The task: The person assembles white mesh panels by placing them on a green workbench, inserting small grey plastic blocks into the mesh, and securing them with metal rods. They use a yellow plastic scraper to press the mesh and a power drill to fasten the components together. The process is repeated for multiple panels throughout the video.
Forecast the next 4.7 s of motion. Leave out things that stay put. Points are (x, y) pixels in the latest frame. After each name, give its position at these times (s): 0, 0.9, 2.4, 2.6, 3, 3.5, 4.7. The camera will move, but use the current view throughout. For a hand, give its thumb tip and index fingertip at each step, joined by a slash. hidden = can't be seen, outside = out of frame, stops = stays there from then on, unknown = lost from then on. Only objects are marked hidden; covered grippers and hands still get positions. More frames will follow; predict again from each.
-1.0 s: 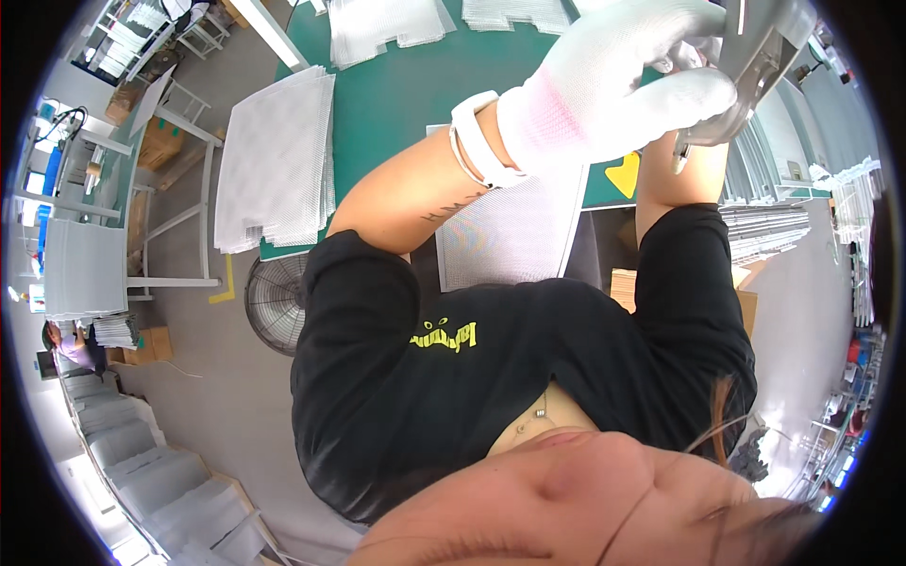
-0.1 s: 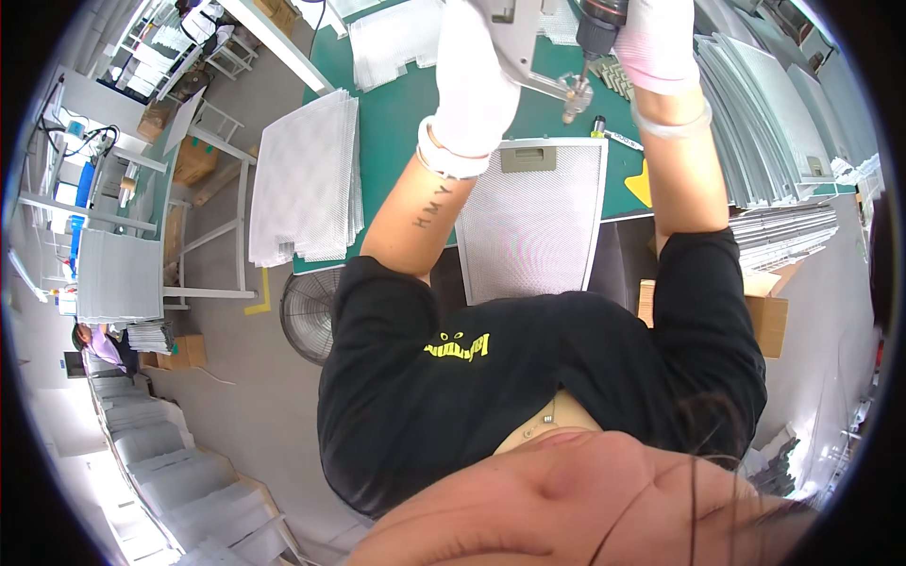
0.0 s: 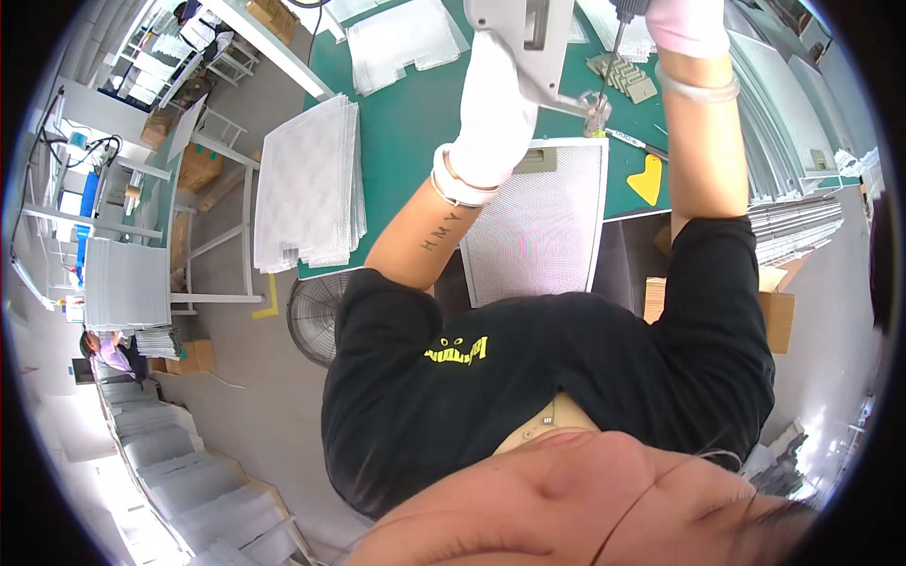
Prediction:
power drill with grey feeder attachment: (559, 31) (560, 36) (539, 123) (554, 121) (571, 134) (658, 26) outside
metal-framed mesh panel: (535, 222) (535, 222) (563, 247) (567, 250) (573, 254) (551, 249) (229, 119)
left hand: (510, 55)/(470, 5) (523, 100)/(525, 64) (552, 233)/(556, 209) (553, 244)/(552, 219) (562, 246)/(565, 210) (540, 228)/(531, 200) (256, 224)/(240, 193)

